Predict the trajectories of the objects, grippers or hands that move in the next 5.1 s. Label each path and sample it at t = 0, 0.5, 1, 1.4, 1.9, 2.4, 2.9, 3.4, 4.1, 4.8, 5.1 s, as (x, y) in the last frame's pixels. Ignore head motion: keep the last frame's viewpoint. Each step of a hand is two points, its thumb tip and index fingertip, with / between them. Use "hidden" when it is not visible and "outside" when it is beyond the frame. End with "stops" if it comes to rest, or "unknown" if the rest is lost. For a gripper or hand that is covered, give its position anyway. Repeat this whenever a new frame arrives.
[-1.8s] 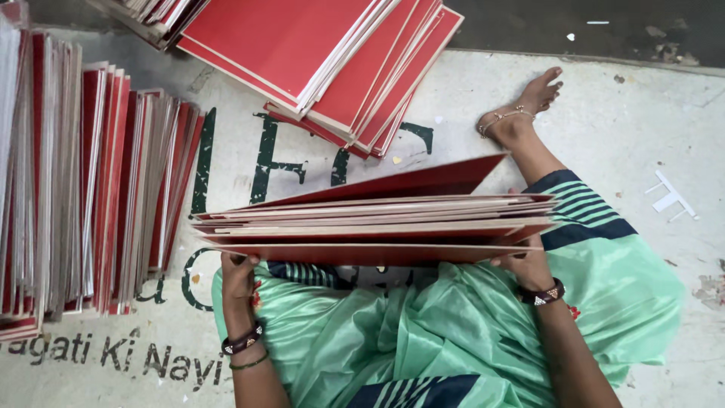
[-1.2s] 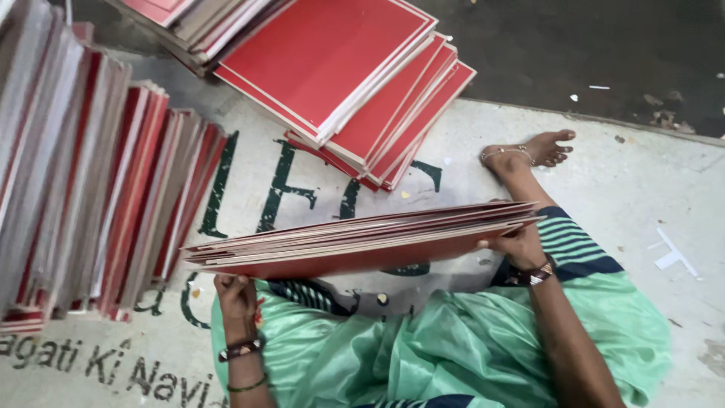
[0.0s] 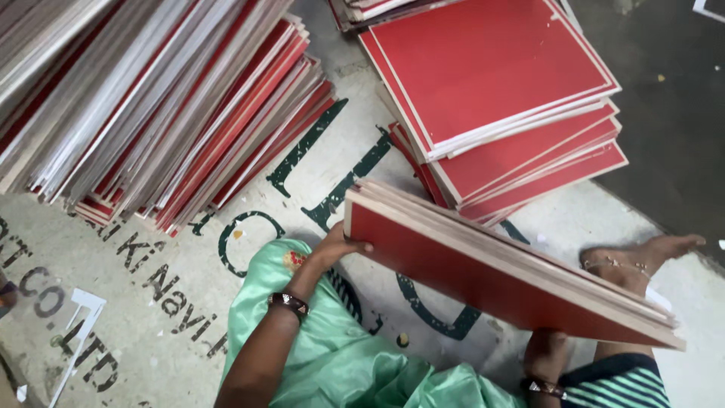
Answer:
stack of red boards: (498, 270) (500, 244) outside outside outside hidden hidden hidden hidden hidden hidden
stack of red boards: (489, 70) (489, 70) (489, 70) (489, 70) (489, 70) (489, 70) (461, 109) (480, 175) (452, 251) (450, 247) (441, 258)
left hand: (374, 248)/(374, 220) (383, 233)/(376, 207) (4, 224)/outside outside outside (417, 204)/(405, 188) (425, 127)/(409, 150) (429, 241)/(424, 255) (414, 366)/(416, 367) (384, 198)/(370, 199) (373, 210)/(364, 207)
right hand: (556, 321)/(561, 303) (570, 278)/(561, 275) outside outside (322, 50)/(317, 23) (442, 342)/(442, 329) (404, 332)/(406, 325) (472, 291)/(456, 282) (475, 286)/(483, 273) (464, 299)/(475, 282) (470, 312)/(488, 293)

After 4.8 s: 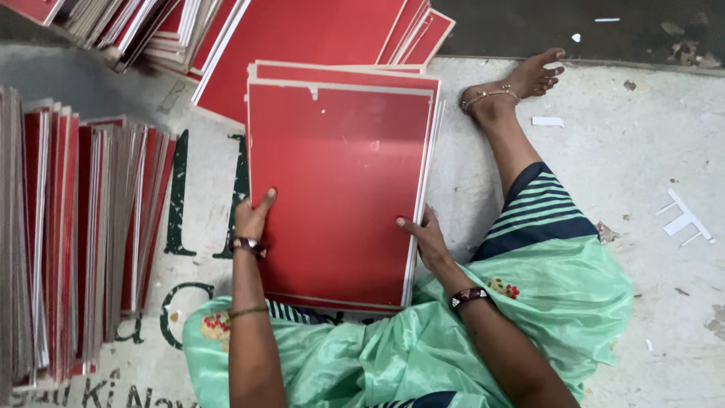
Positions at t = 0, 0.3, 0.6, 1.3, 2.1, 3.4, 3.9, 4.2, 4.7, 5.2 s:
stack of red boards: (340, 190) (331, 207) (245, 176) (297, 276) (317, 201) (330, 209) (326, 203) (331, 209) (318, 201) (320, 205)
red board with pale border: hidden hidden hidden hidden hidden (336, 211) (321, 292) outside stops
left hand: (277, 183)/(273, 190) (272, 201)/(270, 202) (268, 216)/(277, 203) (293, 238)/(277, 221) (315, 156)/(288, 149) (307, 169)/(278, 167) (310, 160)/(284, 150) (311, 172)/(286, 158) (307, 159)/(282, 147) (301, 150)/(276, 144)
right hand: (396, 219)/(400, 198) (403, 227)/(412, 200) (398, 220)/(400, 156) (335, 232)/(321, 178) (355, 192)/(337, 165) (454, 154)/(472, 145) (527, 278)/(474, 287) (499, 162)/(519, 135) (574, 284)/(516, 302) (440, 166)/(460, 133)

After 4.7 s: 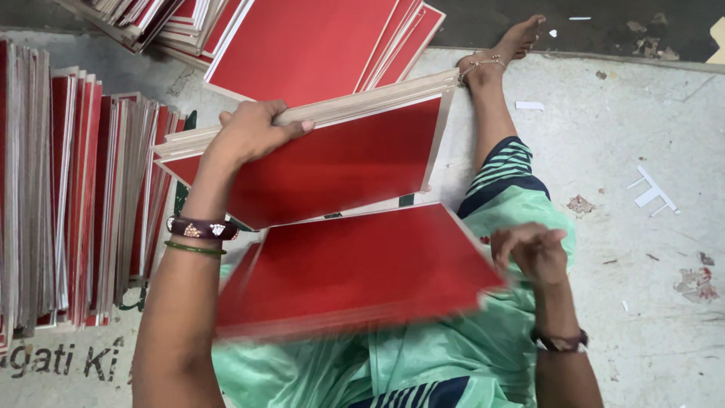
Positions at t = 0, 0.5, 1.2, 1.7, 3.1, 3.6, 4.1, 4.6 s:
red board with pale border: hidden hidden hidden hidden (344, 262) (353, 277) stops
left hand: (310, 127)/(286, 119) (304, 119)/(280, 118) (309, 119)/(284, 123) (311, 115)/(283, 123) (323, 104)/(303, 101) (326, 117)/(297, 125) (330, 124)/(301, 130) (314, 128)/(283, 140)
right hand: (552, 231)/(501, 256) (431, 135)/(449, 104) (471, 299)/(464, 286) (417, 169)/(415, 132) (447, 290)/(440, 287) (423, 250)/(415, 220) (389, 148)/(385, 110) (434, 133)/(452, 108)

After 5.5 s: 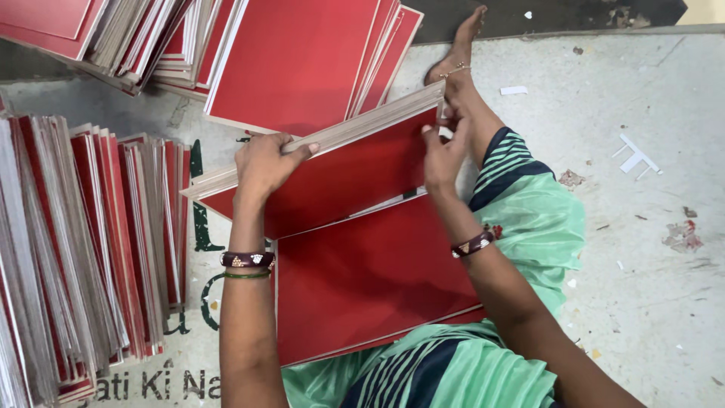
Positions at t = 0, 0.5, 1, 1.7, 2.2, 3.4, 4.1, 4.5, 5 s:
stack of red boards: (334, 164) (328, 142) (331, 164) (332, 162) (328, 158) (329, 157) (322, 141) (332, 156) (331, 160)
red board with pale border: hidden (343, 183) (364, 253) (377, 273) hidden hidden hidden hidden hidden
left hand: (313, 148)/(288, 150) (313, 147)/(287, 146) (310, 142)/(288, 147) (310, 145)/(287, 156) (310, 137)/(284, 144) stops
right hand: (421, 131)/(444, 103) (439, 131)/(450, 118) (484, 234)/(477, 232) (433, 124)/(439, 100) (466, 219)/(463, 237) (423, 124)/(428, 94) (436, 119)/(436, 101) (487, 268)/(481, 261) (429, 114)/(436, 90)

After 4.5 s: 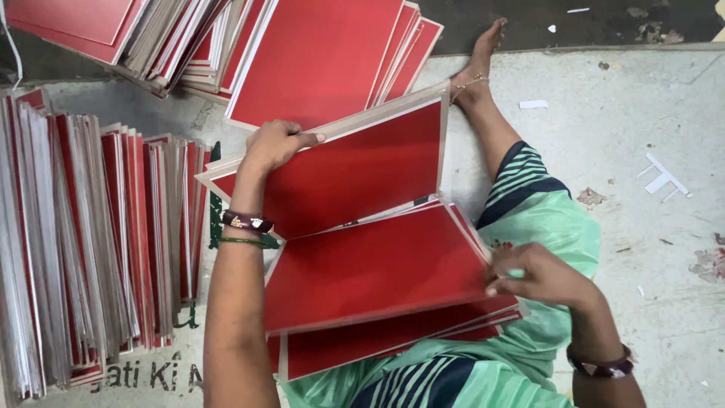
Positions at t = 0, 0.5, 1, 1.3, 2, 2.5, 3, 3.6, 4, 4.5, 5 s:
stack of red boards: (346, 164) (344, 169) (344, 163) (345, 164) (335, 149) (344, 162) (341, 143) (341, 169) (344, 162) (344, 147) (349, 161)
left hand: (321, 141)/(299, 148) (324, 143)/(298, 160) (325, 138)/(293, 157) (325, 136)/(298, 153) (324, 139)/(297, 156) (327, 136)/(297, 154) (330, 159)/(297, 134) (319, 140)/(303, 144) (318, 134)/(303, 147) (329, 150)/(306, 147) (320, 133)/(305, 138)
right hand: (496, 286)/(490, 278) (444, 127)/(452, 103) (487, 171)/(467, 193) (465, 181)/(455, 180) (449, 136)/(454, 134) (482, 217)/(468, 203) (459, 145)/(456, 138) (444, 124)/(450, 104) (449, 210)/(437, 215) (437, 134)/(452, 119) (533, 296)/(502, 284)

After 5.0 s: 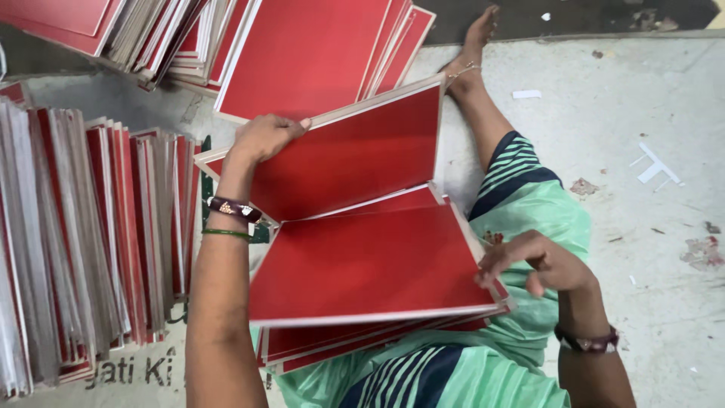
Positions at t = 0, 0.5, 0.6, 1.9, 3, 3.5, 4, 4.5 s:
stack of red boards: (340, 153) (341, 161) (339, 159) (342, 161) (337, 168) (346, 157) (344, 143) (347, 156)
left hand: (309, 125)/(295, 131) (312, 139)/(298, 142) (311, 138)/(297, 143) (309, 142)/(299, 144) (313, 144)/(304, 144) (326, 139)/(301, 149) (324, 131)/(293, 146) (327, 127)/(319, 114)
right hand: (521, 286)/(491, 274) (444, 124)/(449, 99) (444, 122)/(454, 96) (449, 126)/(457, 107) (417, 172)/(414, 146) (403, 151)/(396, 121) (410, 173)/(394, 156) (449, 289)/(436, 273)

